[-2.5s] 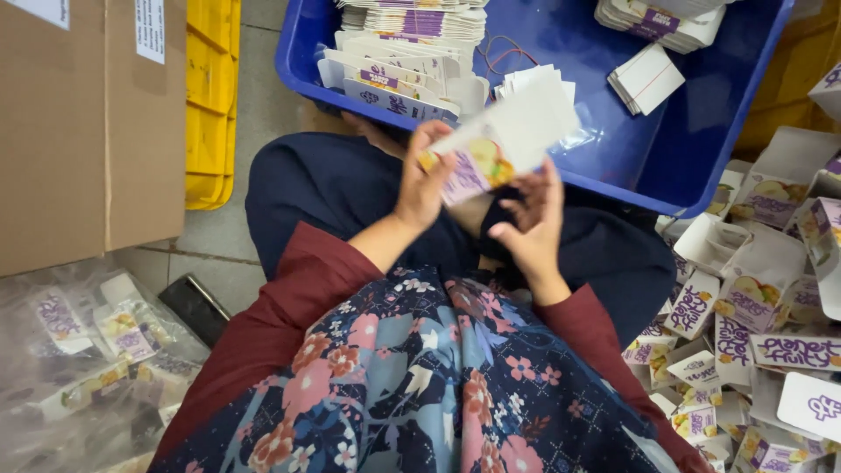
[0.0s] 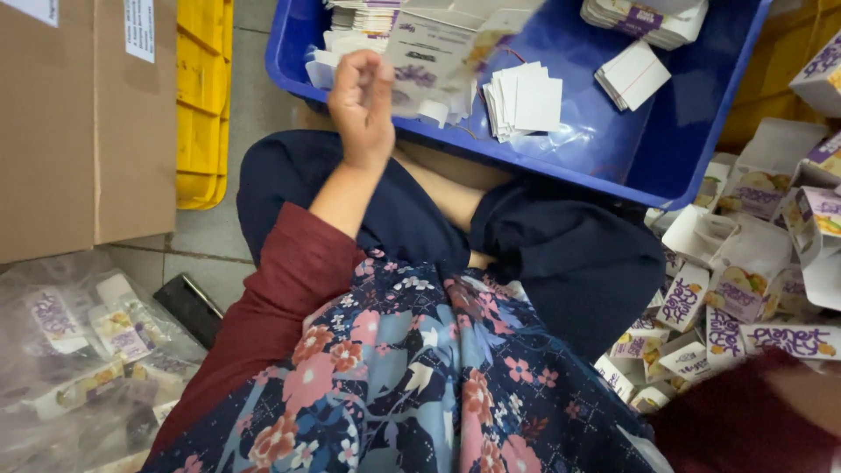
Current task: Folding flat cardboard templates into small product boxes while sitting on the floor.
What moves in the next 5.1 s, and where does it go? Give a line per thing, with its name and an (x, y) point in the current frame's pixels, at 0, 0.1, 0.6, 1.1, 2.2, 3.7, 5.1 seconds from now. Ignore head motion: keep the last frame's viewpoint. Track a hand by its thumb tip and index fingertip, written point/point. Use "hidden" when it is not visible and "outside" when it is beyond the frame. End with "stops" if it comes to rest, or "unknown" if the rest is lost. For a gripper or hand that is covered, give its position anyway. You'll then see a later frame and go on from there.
white and purple fruit-print box: (447, 55) (473, 80) (504, 148) (492, 167) (481, 204) (475, 221) (473, 224)
left hand: (387, 71)/(383, 63) (415, 99)/(409, 83) (461, 170)/(458, 166) (478, 203)/(471, 133) (474, 201)/(481, 160) (468, 219)/(474, 171) (469, 217)/(487, 162)
right hand: (807, 207)/(833, 184) (742, 192)/(766, 167) (463, 207)/(546, 155) (468, 220)/(500, 170) (481, 211)/(505, 176) (502, 199)/(504, 185) (488, 210)/(494, 189)

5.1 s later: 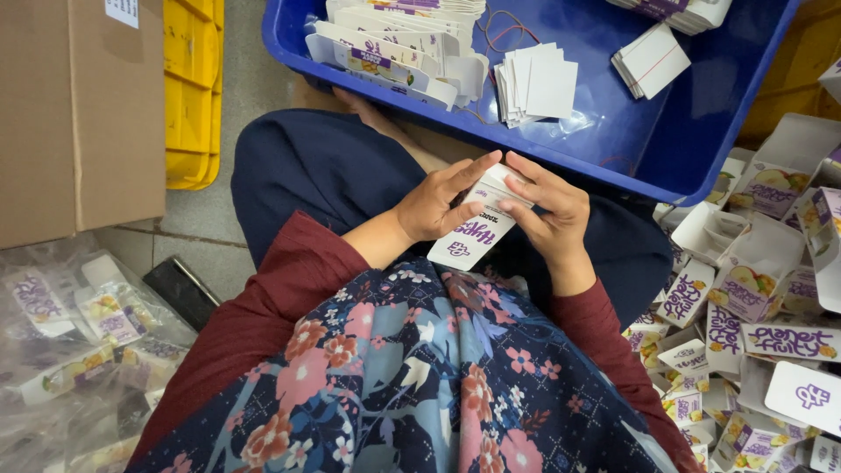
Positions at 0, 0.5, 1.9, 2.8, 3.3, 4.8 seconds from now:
white and purple fruit-print box: (484, 215) (488, 215) (510, 180) (470, 135) (463, 137) (469, 233)
small white cardboard insert: (552, 89) (552, 89) (552, 89) (552, 89) (576, 73) (558, 290)
left hand: (480, 209)/(501, 151) (487, 209)/(507, 159) (491, 238)/(502, 139) (471, 174)/(463, 125) (467, 172)/(464, 131) (448, 272)/(455, 176)
right hand: (500, 202)/(507, 180) (505, 200)/(516, 172) (498, 220)/(520, 182) (547, 105)/(604, 63) (567, 80)/(593, 53) (531, 272)/(558, 228)

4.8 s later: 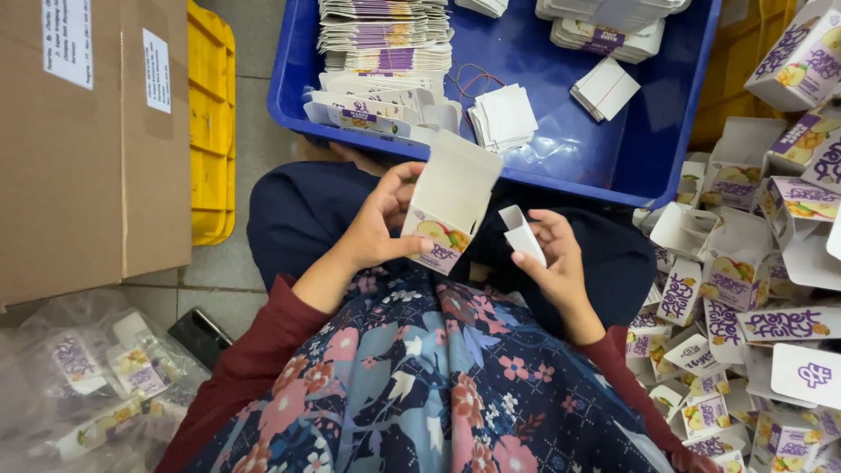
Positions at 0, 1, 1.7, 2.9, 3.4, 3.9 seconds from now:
white and purple fruit-print box: (447, 214) (475, 251) (484, 247) (470, 217) (468, 220) (472, 204)
small white cardboard insert: (523, 238) (560, 293) (531, 290) hidden hidden hidden
left hand: (433, 250)/(428, 168) (464, 277)/(474, 220) (463, 260)/(461, 193) (450, 220)/(448, 169) (447, 220)/(446, 171) (433, 204)/(432, 164)
right hand: (513, 253)/(532, 211) (560, 310)/(563, 284) (540, 312)/(526, 285) (505, 224)/(485, 233) (505, 237)/(490, 244) (524, 274)/(584, 218)

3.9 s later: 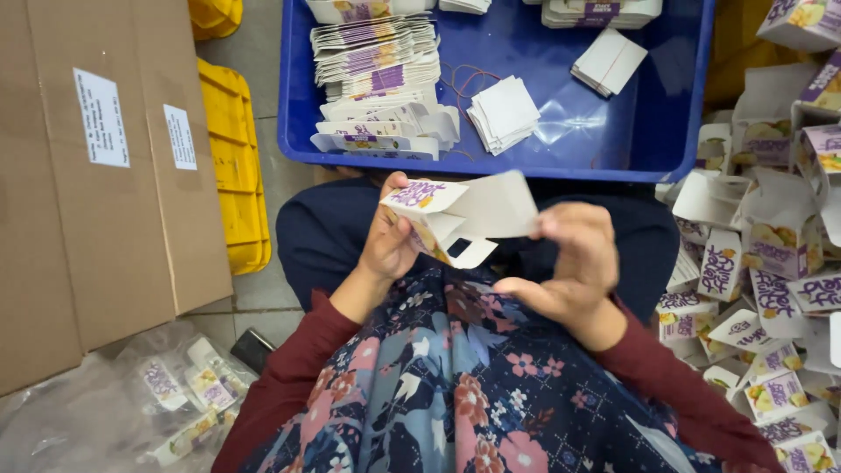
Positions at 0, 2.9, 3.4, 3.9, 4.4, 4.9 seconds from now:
white and purple fruit-print box: (372, 146) (390, 143) (443, 83) (450, 102) (469, 94) (447, 107)
left hand: (405, 222)/(404, 182) (364, 139)/(368, 134) (407, 104)/(401, 88) (419, 109)/(420, 92) (436, 114)/(415, 63) (443, 133)/(409, 56)

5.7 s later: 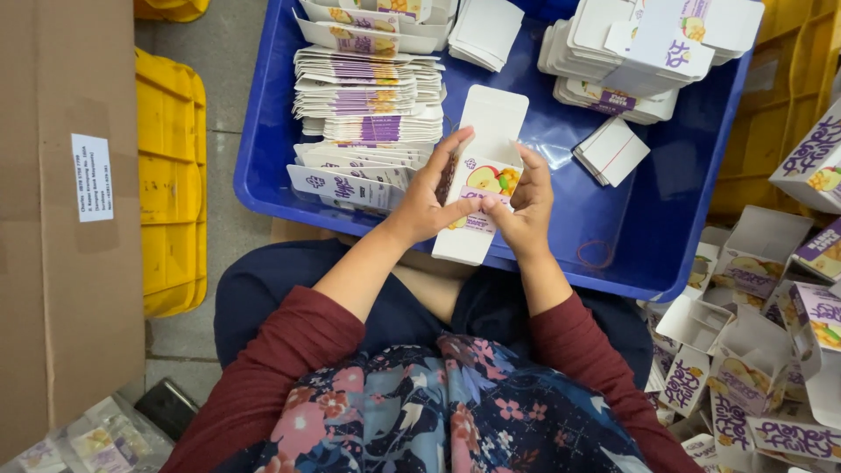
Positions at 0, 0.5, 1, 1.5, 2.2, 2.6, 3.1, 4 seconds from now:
white and purple fruit-print box: (482, 181) (474, 197) (474, 198) (477, 214) (477, 217) (469, 184) (480, 205) (507, 160)
left hand: (483, 201)/(471, 127) (477, 215)/(469, 164) (477, 214)/(473, 161) (477, 229)/(485, 174) (473, 231)/(489, 161) (468, 192)/(453, 131) (480, 214)/(458, 144) (484, 185)/(433, 120)
right hand: (485, 200)/(521, 145) (474, 209)/(498, 165) (495, 205)/(497, 170) (540, 178)/(535, 129) (515, 172)/(514, 156) (522, 180)/(519, 123) (521, 174)/(514, 165) (465, 199)/(526, 150)

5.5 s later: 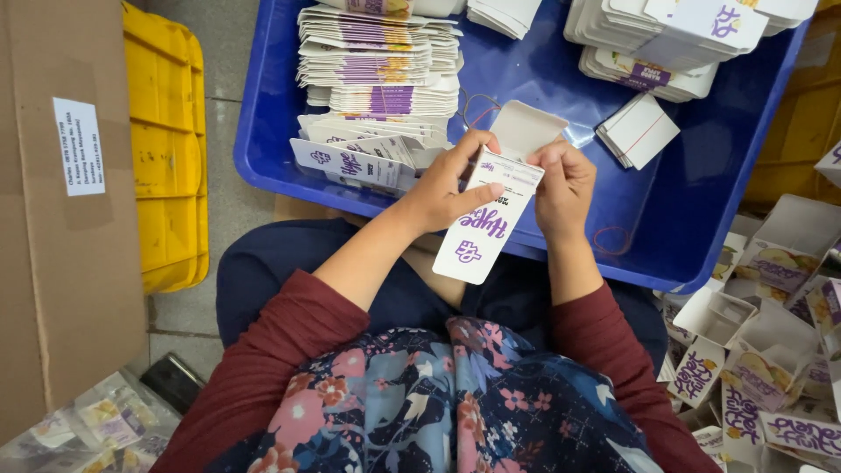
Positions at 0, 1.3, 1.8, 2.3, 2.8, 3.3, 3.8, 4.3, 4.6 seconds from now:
left hand: (503, 191)/(498, 152) (502, 191)/(501, 129) (501, 196)/(512, 131) (499, 191)/(505, 118) (498, 197)/(509, 128) (504, 206)/(517, 135) (499, 193)/(511, 122) (491, 176)/(498, 110) (485, 170)/(494, 109)
right hand: (552, 153)/(539, 165) (535, 168)/(526, 148) (533, 168)/(522, 151) (533, 169)/(520, 150) (534, 170)/(519, 155) (525, 169)/(524, 155) (528, 182)/(515, 150) (518, 188)/(528, 135) (508, 189)/(519, 148)

